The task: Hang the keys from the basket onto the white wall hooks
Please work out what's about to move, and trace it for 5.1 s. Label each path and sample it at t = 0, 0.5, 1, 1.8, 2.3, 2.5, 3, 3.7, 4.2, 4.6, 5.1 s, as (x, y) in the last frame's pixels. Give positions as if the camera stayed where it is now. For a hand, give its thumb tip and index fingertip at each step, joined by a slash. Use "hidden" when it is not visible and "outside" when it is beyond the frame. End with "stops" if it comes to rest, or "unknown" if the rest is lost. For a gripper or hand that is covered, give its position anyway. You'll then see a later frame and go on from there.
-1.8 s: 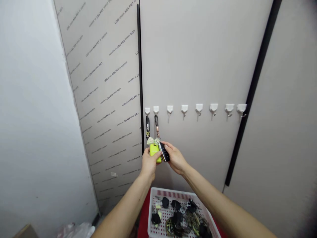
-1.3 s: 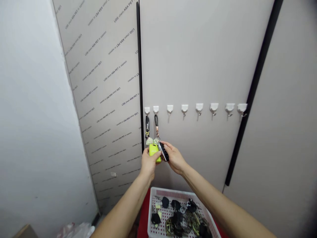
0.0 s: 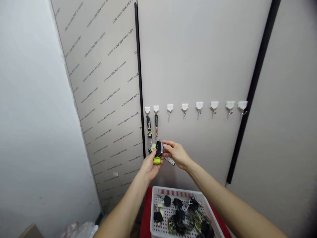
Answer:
neon green fob keychain with black strap: (155, 154) (155, 153) (151, 156) (149, 155) (149, 153) (148, 154) (148, 151) stops
left hand: (157, 148)/(159, 150) (155, 147)/(159, 149) (154, 158)/(153, 156) (152, 161)/(151, 161) (153, 163)/(151, 163) (150, 160)/(150, 163) (150, 152)/(150, 152) (156, 148)/(159, 155) (153, 149)/(160, 155) (149, 150)/(153, 157) (159, 167)/(160, 167)
right hand: (163, 145)/(161, 142) (159, 145)/(157, 140) (162, 151)/(160, 145) (159, 149)/(159, 149) (161, 151)/(161, 153) (162, 149)/(162, 154) (161, 149)/(163, 154) (160, 145)/(159, 149) (167, 152)/(166, 159) (178, 216)/(172, 203) (180, 200)/(177, 202)

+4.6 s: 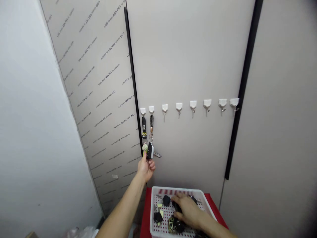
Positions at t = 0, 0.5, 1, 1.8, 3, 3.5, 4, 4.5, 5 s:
black car key with braided strap: (150, 150) (156, 146) stops
black keys on silver clip: hidden hidden (188, 197) (191, 204) (169, 126) (166, 130) stops
left hand: (145, 151)/(150, 158) (157, 167)/(158, 167) (172, 215)/(174, 205) (185, 223)/(182, 212) (169, 132)/(170, 127) (167, 178)/(169, 172) (166, 215)/(168, 216) (160, 195)/(164, 193) (163, 208)/(168, 204)
right hand: (177, 215)/(171, 203) (179, 199)/(175, 201) (188, 184)/(187, 183) (199, 201)/(195, 204) (168, 117)/(167, 117) (173, 144)/(170, 140) (187, 215)/(184, 216) (176, 215)/(174, 206) (176, 196)/(177, 205)

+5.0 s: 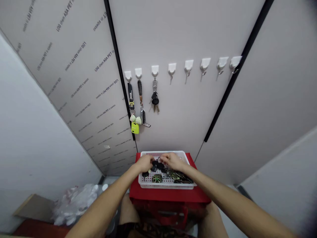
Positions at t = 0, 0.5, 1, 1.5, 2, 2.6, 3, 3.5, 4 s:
key bunch with brass-green charms: (175, 173) (175, 173) (171, 169) (164, 146) (168, 91) (170, 97) stops
small bunch of black keys: hidden hidden hidden hidden hidden hidden (177, 174) (173, 144) (187, 90)
left hand: (150, 166)/(154, 163) (158, 161)/(160, 157) (160, 162)/(162, 163) (165, 130)/(165, 130) (163, 93)/(165, 89) (169, 160)/(173, 158) (175, 173)/(179, 172) (173, 144)/(175, 145) (184, 102)/(183, 94)
right hand: (161, 157)/(162, 163) (178, 169)/(176, 170) (172, 167)/(170, 168) (166, 133)/(164, 135) (174, 75)/(174, 77) (179, 176)/(178, 174) (178, 168)/(175, 170) (178, 138)/(178, 141) (192, 76)/(190, 80)

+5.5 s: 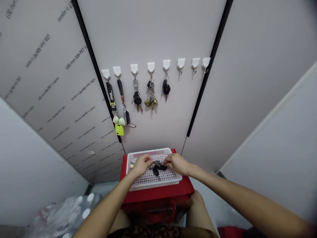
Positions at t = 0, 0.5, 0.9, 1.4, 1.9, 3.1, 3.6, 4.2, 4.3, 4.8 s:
bunch of slim black and silver keys: (159, 165) (154, 158) (158, 147) (179, 87) (179, 84) stops
round black-headed keys on ring: (157, 173) (157, 173) (157, 173) (157, 173) (157, 173) (151, 154) (189, 98) (191, 88) stops
left hand: (153, 161)/(152, 163) (150, 151)/(148, 152) (151, 142)/(150, 141) (168, 120)/(167, 118) (159, 132)/(160, 130) (155, 149)/(155, 144) (159, 131)/(158, 128) (143, 147)/(144, 145) (138, 156)/(140, 153) (136, 168)/(138, 170)
right hand: (168, 164)/(165, 166) (157, 158)/(157, 160) (161, 142)/(161, 145) (182, 81)/(181, 84) (186, 77)/(184, 78) (155, 151)/(152, 153) (192, 85)/(188, 91) unknown

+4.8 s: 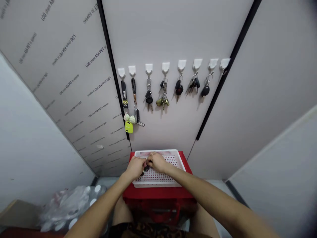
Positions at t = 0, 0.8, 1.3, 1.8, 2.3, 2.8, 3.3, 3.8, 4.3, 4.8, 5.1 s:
neon green fob keychain with black strap: (128, 123) (128, 123) (128, 123) (128, 123) (128, 123) (128, 123) (131, 122) (126, 125) (149, 166) (142, 172) (145, 168)
black car key with braided strap: (137, 115) (137, 115) (137, 115) (137, 115) (137, 115) (137, 115) (139, 114) (139, 120) (159, 163) (151, 171) (154, 167)
wide black-headed keys on ring: (147, 166) (225, 76) (218, 85) stops
left hand: (144, 166)/(146, 168) (157, 160)/(160, 158) (149, 151)/(151, 148) (142, 104)/(140, 103) (157, 139)/(149, 128) (138, 93)/(122, 82) (129, 94)/(131, 97) (131, 87)/(132, 93) (154, 143)/(154, 144) (139, 155)/(138, 152) (136, 122)/(128, 115)
right hand: (149, 163)/(148, 164) (236, 65)/(234, 67) (228, 84)/(227, 84) (156, 98)/(158, 112) (159, 143)/(156, 132) (158, 97)/(157, 84) (131, 88)/(130, 93) (132, 88)/(135, 97) (152, 144)/(152, 150) (144, 152)/(140, 153) (168, 95)/(171, 88)

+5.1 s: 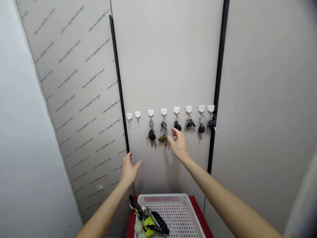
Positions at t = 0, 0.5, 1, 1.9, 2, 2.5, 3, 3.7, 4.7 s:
black keys on silver clip: (152, 135) (153, 120) (155, 135) (169, 165) (175, 199) hidden hidden hidden hidden
key bunch with brass-green charms: (163, 135) (168, 120) (170, 175) (183, 225) stops
small bunch of black keys: (177, 125) (177, 125) (177, 125) (177, 125) (177, 125) (177, 125) (178, 112) (188, 111) hidden
bunch of slim black and silver keys: (190, 124) (190, 124) (190, 124) (190, 124) (190, 124) (192, 123) (193, 114) (180, 217) hidden
wide black-headed keys on ring: (211, 124) (211, 124) (211, 124) (211, 124) (211, 124) (211, 124) (211, 124) (211, 124) (209, 115)
left hand: (140, 160)/(132, 152) (152, 116)/(152, 119) (156, 141)/(155, 140) (170, 154)/(169, 157) (176, 187)/(177, 192) (175, 160)/(172, 153) (179, 111)/(181, 115) (189, 108)/(187, 112) unknown
right hand: (168, 136)/(170, 129) (167, 113)/(165, 118) (167, 163)/(168, 170) (182, 178)/(178, 178) (188, 153)/(185, 150) (190, 124)/(194, 119) (199, 110)/(194, 111) (190, 203)/(185, 201) (220, 116)/(217, 117)

